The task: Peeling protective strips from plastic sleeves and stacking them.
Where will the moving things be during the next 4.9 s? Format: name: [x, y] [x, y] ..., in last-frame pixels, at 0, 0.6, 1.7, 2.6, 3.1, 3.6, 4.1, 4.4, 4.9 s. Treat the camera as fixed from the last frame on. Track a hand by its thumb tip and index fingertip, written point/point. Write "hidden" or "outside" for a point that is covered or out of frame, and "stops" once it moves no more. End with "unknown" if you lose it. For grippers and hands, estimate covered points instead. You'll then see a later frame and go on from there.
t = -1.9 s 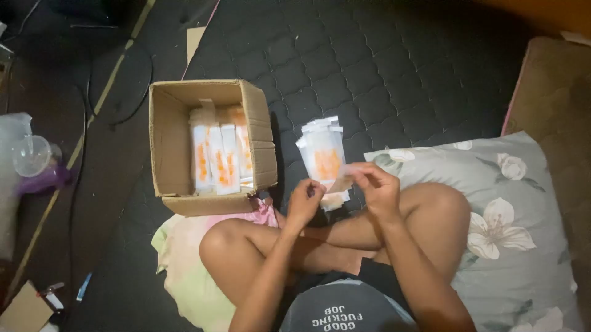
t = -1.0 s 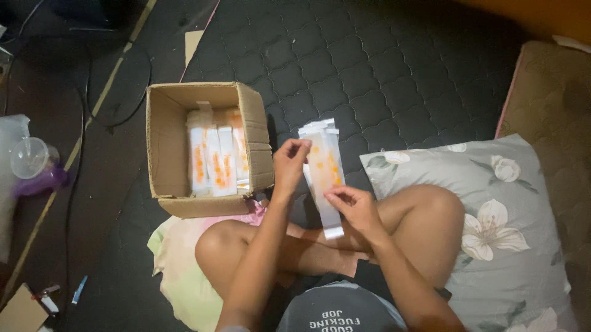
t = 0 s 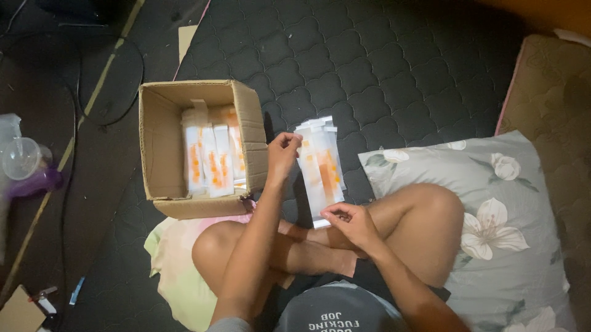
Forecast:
translucent plastic sleeve with orange print: [312, 182] [310, 180] [327, 184] [317, 171] [319, 170] [323, 175] [336, 170] [344, 175] [326, 189]
left hand: [300, 139]/[301, 137] [298, 137]/[300, 135] [301, 188]/[299, 186] [270, 179]/[268, 175] [271, 176]/[271, 173] [276, 181]/[274, 176] [290, 192]/[289, 190] [309, 216]/[315, 206] [326, 164]/[323, 165]
right hand: [323, 215]/[321, 212] [321, 215]/[320, 211] [306, 184]/[307, 185] [351, 169]/[348, 170] [353, 170]/[349, 171] [354, 174]/[355, 176] [360, 157]/[362, 159] [351, 156]/[352, 152] [325, 174]/[326, 167]

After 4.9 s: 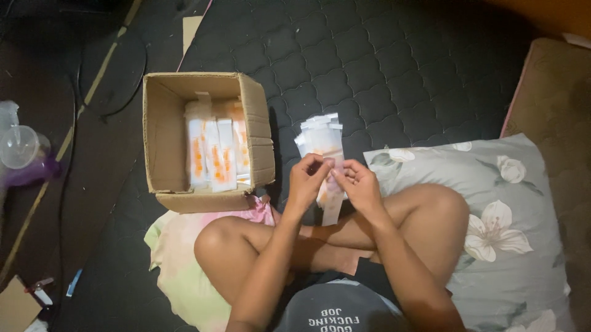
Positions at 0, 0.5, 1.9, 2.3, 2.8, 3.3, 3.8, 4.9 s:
translucent plastic sleeve with orange print: [333, 187] [322, 172] [322, 171] [334, 167] [350, 176] [314, 163] [317, 161] [350, 181]
left hand: [334, 162]/[331, 163] [318, 132]/[315, 132] [314, 130]/[313, 131] [296, 156]/[294, 160] [311, 175]/[310, 175] [275, 166]/[275, 167] [279, 165]/[276, 163] [325, 214]/[326, 203]
right hand: [333, 172]/[333, 165] [333, 203]/[332, 196] [332, 207]/[330, 202] [376, 173]/[376, 173] [326, 174]/[330, 175] [358, 161]/[362, 158] [365, 159]/[366, 157] [375, 140]/[373, 139]

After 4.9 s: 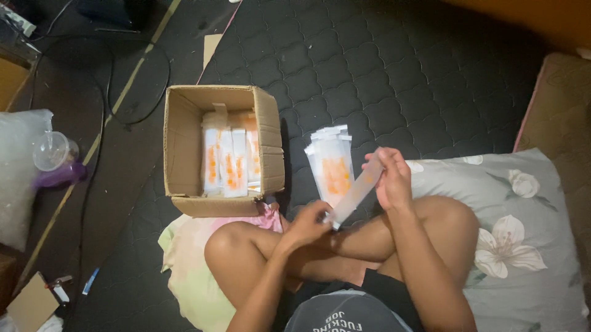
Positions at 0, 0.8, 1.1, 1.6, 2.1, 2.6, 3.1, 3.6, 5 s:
translucent plastic sleeve with orange print: [357, 191] [345, 193] [347, 193] [337, 179] [336, 179] [334, 176] [346, 184] [353, 182] [332, 170]
left hand: [332, 223]/[333, 212] [338, 155]/[338, 155] [344, 169]/[346, 169] [327, 131]/[326, 131] [324, 131]/[322, 132] [319, 131]/[319, 132] [334, 180]/[335, 181] [349, 160]/[345, 158] [325, 129]/[323, 129]
right hand: [382, 151]/[380, 150] [341, 179]/[344, 166] [349, 176]/[354, 160] [344, 206]/[342, 201] [344, 212]/[339, 205] [344, 210]/[340, 210] [361, 179]/[357, 186] [360, 167]/[350, 168] [345, 206]/[338, 210]

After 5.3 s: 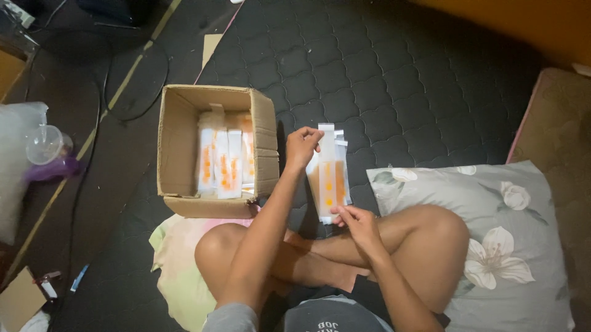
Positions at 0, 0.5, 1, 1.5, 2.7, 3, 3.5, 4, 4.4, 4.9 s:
translucent plastic sleeve with orange print: hidden hidden hidden hidden [231, 158] [229, 160] [284, 167] [338, 176] [345, 170] [348, 191]
left hand: [321, 133]/[322, 135] [316, 136]/[318, 136] [324, 142]/[310, 132] [229, 139]/[227, 141] [234, 173]/[227, 162] [234, 160]/[231, 144] [270, 170]/[270, 168] [300, 165]/[299, 161] [299, 160]/[298, 156] [316, 185]/[317, 184]
right hand: [339, 208]/[331, 211] [330, 199]/[324, 197] [331, 208]/[335, 195] [248, 188]/[247, 176] [247, 173]/[245, 168] [241, 168]/[243, 163] [305, 163]/[303, 158] [361, 180]/[366, 170] [364, 172]/[373, 162] [326, 188]/[329, 185]

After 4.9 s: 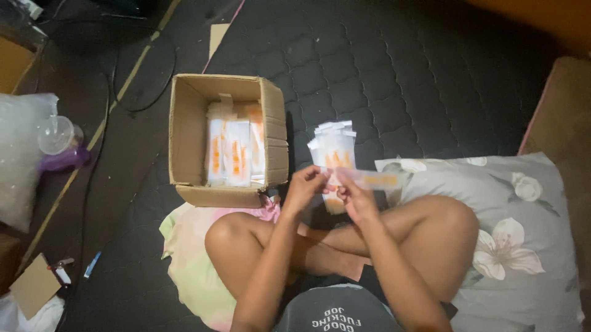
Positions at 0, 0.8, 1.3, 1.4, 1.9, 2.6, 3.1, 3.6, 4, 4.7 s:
translucent plastic sleeve with orange print: [362, 180] [342, 165] [343, 164] [343, 164] [344, 163] [356, 171] [356, 187] [348, 182] [344, 178] [341, 176]
left hand: [330, 174]/[331, 172] [301, 162]/[303, 161] [302, 161]/[304, 159] [302, 161]/[304, 159] [302, 159]/[304, 158] [318, 188]/[320, 183] [356, 160]/[357, 158] [341, 136]/[345, 135] [339, 132]/[341, 132] [338, 132]/[339, 132]
right hand: [339, 177]/[342, 174] [381, 164]/[383, 165] [386, 165]/[384, 162] [386, 165]/[383, 162] [386, 164]/[383, 162] [396, 149]/[396, 147] [359, 164]/[364, 149] [351, 188]/[358, 170] [348, 212]/[352, 197] [346, 217]/[348, 201]

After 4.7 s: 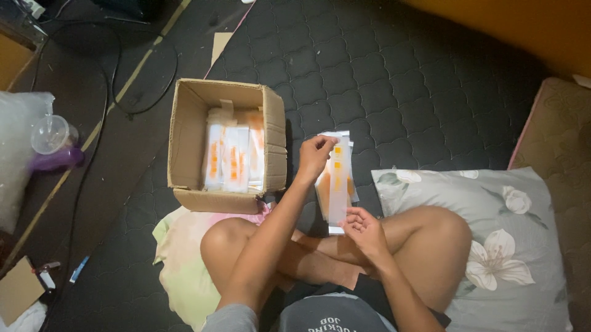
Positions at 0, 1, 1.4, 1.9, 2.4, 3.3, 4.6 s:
translucent plastic sleeve with orange print: [338, 184] [350, 179] [365, 173] [362, 188] [351, 175] [352, 176] [357, 187]
left hand: [337, 141]/[338, 141] [323, 147]/[323, 145] [323, 173]/[321, 171] [316, 184]/[315, 183] [304, 172]/[303, 172] [304, 172]/[305, 170] [344, 171]/[346, 169]
right hand: [342, 226]/[345, 209] [375, 209]/[375, 204] [374, 194]/[370, 181] [348, 186]/[351, 190] [377, 179]/[381, 179] [382, 180]/[383, 179] [355, 175]/[360, 162]

